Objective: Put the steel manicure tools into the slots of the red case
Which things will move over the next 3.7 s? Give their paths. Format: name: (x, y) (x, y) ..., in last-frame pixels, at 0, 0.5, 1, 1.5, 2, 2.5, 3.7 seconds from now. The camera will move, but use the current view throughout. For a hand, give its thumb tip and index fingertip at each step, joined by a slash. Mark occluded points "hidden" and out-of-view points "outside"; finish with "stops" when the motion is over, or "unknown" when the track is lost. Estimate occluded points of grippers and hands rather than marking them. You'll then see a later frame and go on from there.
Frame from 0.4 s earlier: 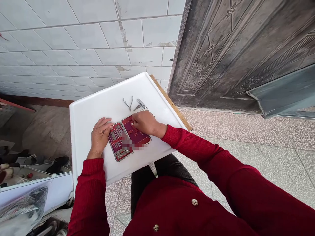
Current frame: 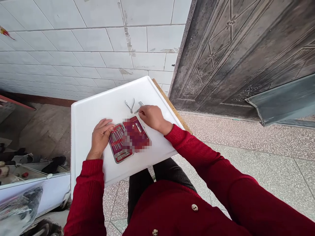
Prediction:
long slim steel manicure tool: hidden (149, 116) (151, 115) (141, 117) (140, 123) (140, 125) (141, 127)
right hand: (142, 113)/(141, 115) (149, 111)/(151, 113) (150, 109)/(151, 111) (140, 113)/(136, 111) (137, 118)/(134, 118) (139, 119)/(135, 121) (136, 121)/(137, 123)

